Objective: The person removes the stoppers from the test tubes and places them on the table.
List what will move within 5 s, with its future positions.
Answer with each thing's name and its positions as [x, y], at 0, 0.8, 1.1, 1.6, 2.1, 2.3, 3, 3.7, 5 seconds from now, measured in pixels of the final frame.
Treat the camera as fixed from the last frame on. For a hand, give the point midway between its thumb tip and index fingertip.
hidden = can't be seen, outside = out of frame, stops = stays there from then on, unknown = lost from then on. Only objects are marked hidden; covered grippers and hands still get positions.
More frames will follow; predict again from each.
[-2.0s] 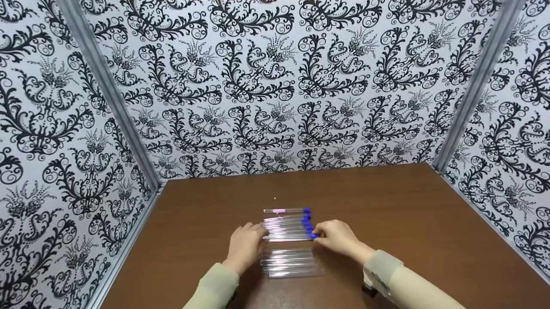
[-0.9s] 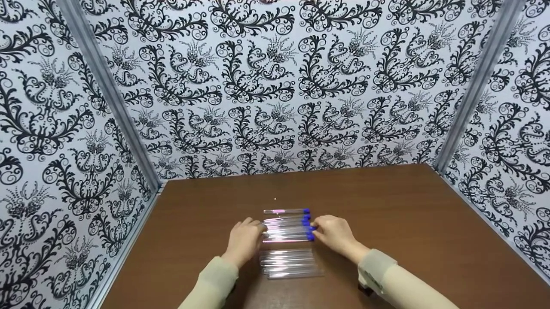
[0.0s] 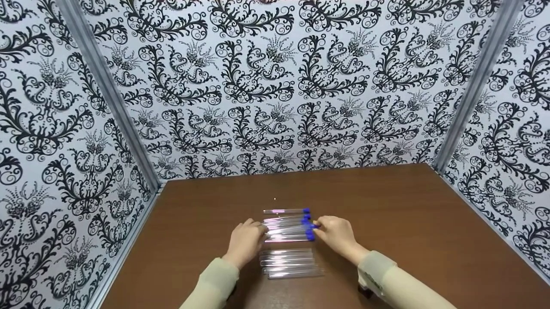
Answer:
blue stopper: [315, 227] [314, 230] [324, 222] [337, 216] [338, 220] stops
clear test tube: [288, 231] [286, 231] [283, 232] [284, 240] [285, 242] [285, 244] stops
left hand: [269, 237] [266, 235] [261, 236] [263, 241] [263, 246] [264, 246] [265, 247] [266, 249] [263, 242]
right hand: [316, 230] [317, 235] [324, 225] [337, 219] [338, 222] [338, 222] [339, 222] [339, 221] [325, 226]

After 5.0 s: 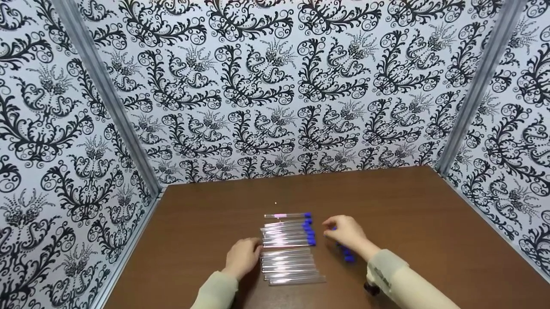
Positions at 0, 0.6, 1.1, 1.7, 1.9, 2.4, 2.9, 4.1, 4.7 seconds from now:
blue stopper: [312, 244] [312, 243] [313, 242] [312, 234] [312, 233] [312, 232] [314, 234] [324, 230] [326, 225]
clear test tube: [287, 245] [287, 245] [288, 245] [286, 238] stops
left hand: [264, 248] [266, 248] [268, 249] [266, 239] [266, 238] [265, 239] [266, 239] [262, 243] [264, 234]
right hand: [326, 231] [316, 245] [315, 246] [312, 238] [312, 236] [312, 236] [314, 238] [324, 234] [326, 228]

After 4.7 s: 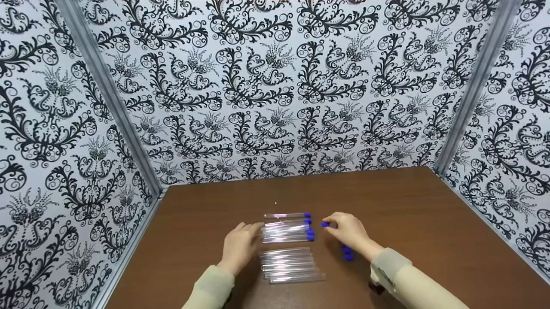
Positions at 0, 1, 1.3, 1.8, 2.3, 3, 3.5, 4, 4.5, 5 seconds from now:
blue stopper: [326, 224] [337, 217] [336, 218] stops
clear test tube: [284, 233] [284, 241] [286, 243] [286, 245] stops
left hand: [264, 233] [265, 245] [267, 247] [265, 249] [265, 250] [265, 249] [264, 248] [265, 244] stops
right hand: [325, 227] [337, 220] [335, 219] [335, 220] [335, 221] [335, 219] [329, 224] [317, 238] stops

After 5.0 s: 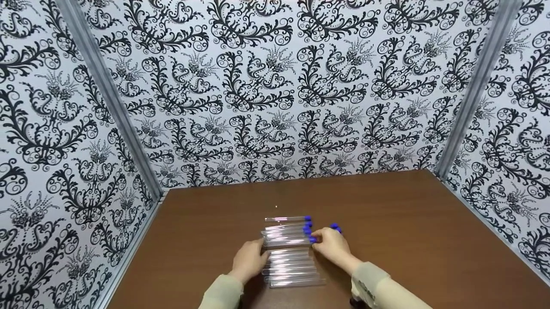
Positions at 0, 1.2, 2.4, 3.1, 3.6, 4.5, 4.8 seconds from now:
blue stopper: [313, 240] [312, 235] [314, 240] [312, 237] [314, 237] [315, 231] [321, 228]
right hand: [314, 243] [311, 238] [317, 244] [318, 240] [320, 240] [316, 234] [322, 230]

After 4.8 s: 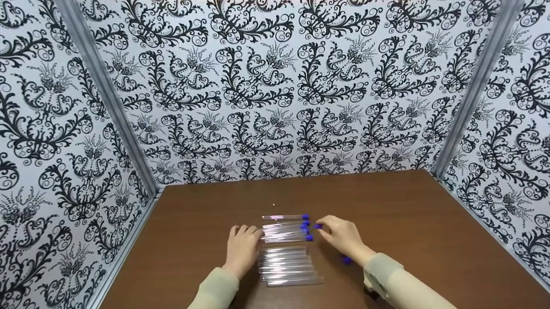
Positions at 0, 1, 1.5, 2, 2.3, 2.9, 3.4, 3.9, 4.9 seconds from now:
blue stopper: [319, 227] [331, 214] [331, 215] [329, 218] stops
clear test tube: [283, 234] [283, 243] stops
right hand: [320, 229] [332, 216] [334, 216] [332, 218] [332, 218] [331, 218] [331, 218] [319, 227] [312, 240]

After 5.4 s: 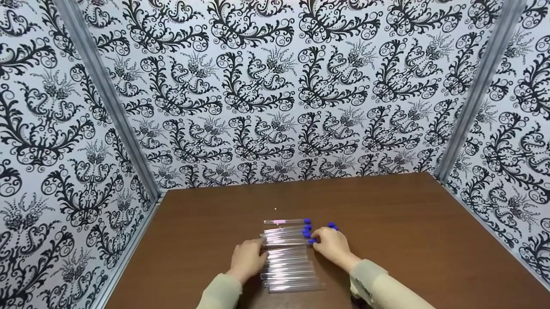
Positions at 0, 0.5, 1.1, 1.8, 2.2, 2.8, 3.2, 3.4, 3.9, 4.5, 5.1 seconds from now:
blue stopper: [312, 241] [310, 236] [310, 235] [312, 238] [311, 239] [312, 242] [314, 238] [314, 236] [319, 233] [330, 221] [331, 215]
right hand: [315, 243] [314, 239] [313, 239] [315, 241] [315, 243] [316, 244] [318, 242] [318, 240] [320, 236] [330, 224] [332, 218]

